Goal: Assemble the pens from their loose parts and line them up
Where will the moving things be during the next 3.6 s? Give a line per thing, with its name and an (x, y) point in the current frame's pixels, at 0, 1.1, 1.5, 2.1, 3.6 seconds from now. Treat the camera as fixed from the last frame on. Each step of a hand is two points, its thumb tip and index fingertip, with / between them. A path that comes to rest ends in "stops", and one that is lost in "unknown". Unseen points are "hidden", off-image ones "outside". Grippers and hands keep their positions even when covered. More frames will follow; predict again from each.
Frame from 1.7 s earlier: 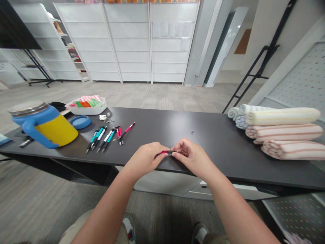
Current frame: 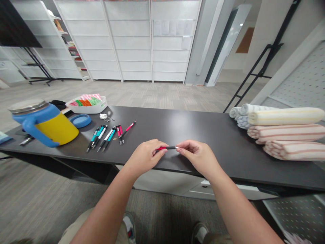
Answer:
pink pen with black grip: (166, 148) (164, 149) (165, 149) (164, 148) (144, 134)
left hand: (165, 151)/(169, 149) (167, 152)/(167, 147) (167, 152)/(167, 146) (165, 150)/(164, 149) (142, 135)/(141, 134)
right hand: (177, 149)/(176, 148) (176, 148)/(180, 159) (176, 147)/(181, 159) (176, 146)/(180, 157) (189, 148)/(193, 157)

